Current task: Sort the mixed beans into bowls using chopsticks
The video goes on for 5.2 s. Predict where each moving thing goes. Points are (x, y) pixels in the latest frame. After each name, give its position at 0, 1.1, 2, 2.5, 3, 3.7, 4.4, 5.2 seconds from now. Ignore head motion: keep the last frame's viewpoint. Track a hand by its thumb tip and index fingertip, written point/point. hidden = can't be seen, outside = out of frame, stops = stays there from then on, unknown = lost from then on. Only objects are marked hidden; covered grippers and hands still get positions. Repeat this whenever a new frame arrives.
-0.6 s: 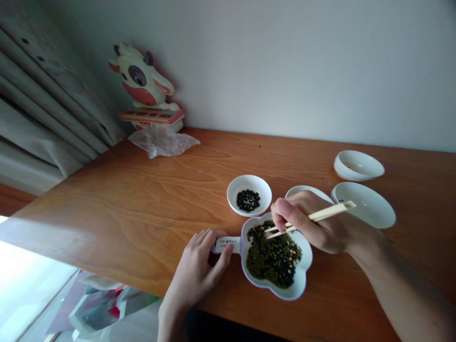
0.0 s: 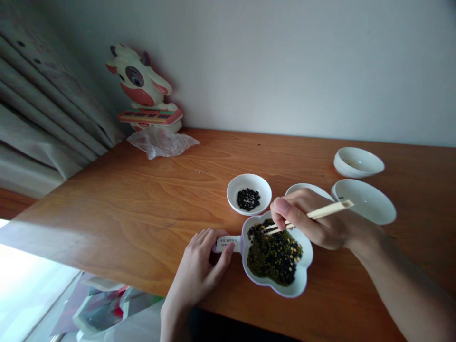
pair of wooden chopsticks: (306, 218) (334, 210) (321, 210) (308, 207) (301, 213) (300, 215) (301, 220) (300, 221)
right hand: (274, 206)/(286, 231) (302, 190)/(300, 228) (287, 195)/(292, 223) (270, 200)/(286, 222) (269, 214)/(283, 227) (267, 206)/(284, 232) stops

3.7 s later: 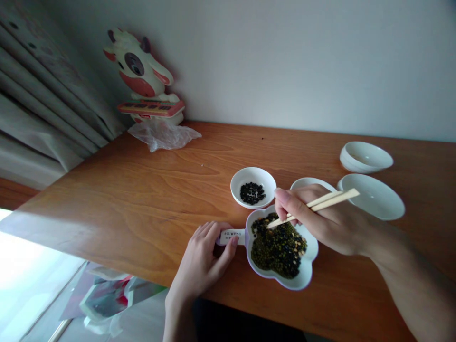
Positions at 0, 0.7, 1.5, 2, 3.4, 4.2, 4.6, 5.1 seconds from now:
pair of wooden chopsticks: (310, 208) (311, 213) (310, 214) (311, 223) (313, 224) (318, 226) (315, 226) (347, 211)
right hand: (275, 199)/(291, 226) (273, 203)/(289, 228) (273, 201)/(290, 227) (270, 215)/(287, 235) (273, 220)/(290, 235) (274, 224)/(295, 237) (274, 223)/(294, 236) (301, 198)/(306, 226)

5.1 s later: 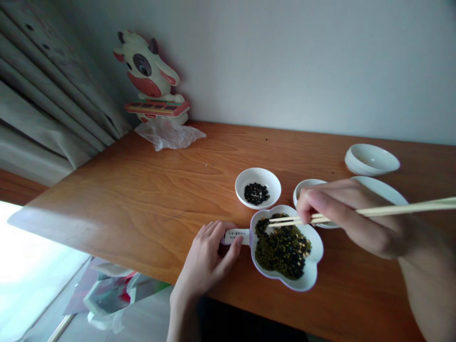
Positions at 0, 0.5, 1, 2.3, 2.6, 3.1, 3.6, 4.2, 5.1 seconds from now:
pair of wooden chopsticks: (356, 213) (376, 194) (372, 234) (379, 202) (366, 232) (350, 241) (393, 222) (382, 231) (378, 225)
left hand: (240, 238)/(238, 236) (240, 239)/(238, 236) (239, 239)/(238, 236) (239, 239)/(238, 236) (239, 239)/(238, 236) (238, 239)/(237, 234) (233, 246)/(254, 231) (234, 252)/(250, 236) (234, 248)/(244, 223)
right hand: (309, 199)/(313, 227) (346, 172)/(330, 203) (314, 223)/(331, 246) (349, 184)/(334, 212) (316, 228)/(326, 248) (312, 239)/(328, 260) (332, 207)/(339, 237) (322, 223)/(336, 254) (323, 214)/(332, 244)

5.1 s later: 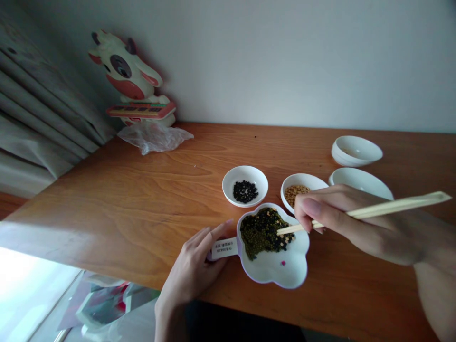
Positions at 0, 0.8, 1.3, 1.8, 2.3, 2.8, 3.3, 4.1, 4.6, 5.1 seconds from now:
pair of wooden chopsticks: (353, 215) (333, 224) (335, 221) (335, 218) (336, 219) (331, 219) (331, 221) (333, 223) (332, 221) (331, 218)
left hand: (224, 248)/(232, 222) (222, 249)/(233, 235) (223, 248)/(234, 238) stops
right hand: (301, 208)/(313, 237) (289, 220)/(303, 238) (290, 214)/(304, 236) (293, 214)/(308, 233) (291, 214)/(309, 235) (287, 211)/(305, 234) unknown

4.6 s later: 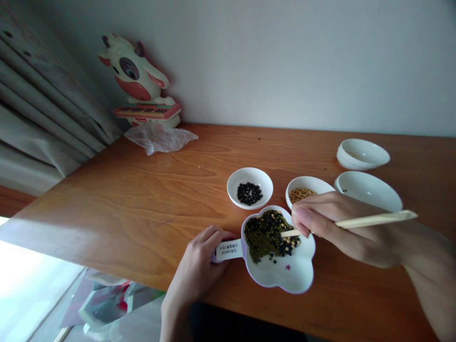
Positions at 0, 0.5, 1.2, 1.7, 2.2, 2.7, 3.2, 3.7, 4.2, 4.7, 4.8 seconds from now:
pair of wooden chopsticks: (341, 225) (340, 223) (341, 220) (353, 264) (328, 271) (326, 275) (330, 284) (335, 282) (338, 288) stops
right hand: (297, 216)/(312, 240) (297, 215)/(311, 238) (297, 212)/(317, 236) (337, 246)/(327, 262) (343, 256)/(304, 259) (338, 255)/(305, 264) (357, 273)/(311, 269) (351, 263)/(310, 267) (362, 274)/(314, 271) (343, 265)/(310, 272) (348, 267)/(312, 274)

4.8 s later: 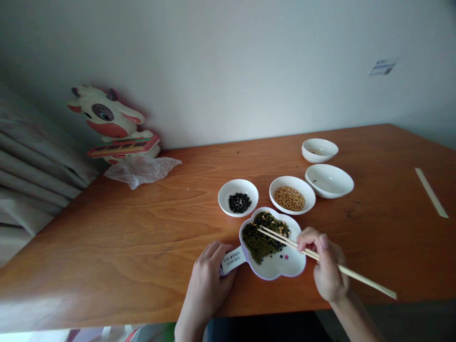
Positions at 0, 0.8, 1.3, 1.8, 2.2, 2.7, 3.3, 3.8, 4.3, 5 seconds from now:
pair of wooden chopsticks: (321, 258) (354, 267) (339, 282) (340, 286) (340, 282) (345, 280) (337, 243) (346, 282) (352, 285) (348, 286)
right hand: (324, 240)/(303, 256) (377, 251)/(331, 264) (361, 272)/(326, 279) (376, 282)/(330, 285) (368, 278)/(328, 281) (374, 268)/(333, 281) (364, 224)/(313, 240) (361, 269)/(337, 287) (358, 271)/(331, 282) (365, 274)/(330, 282)

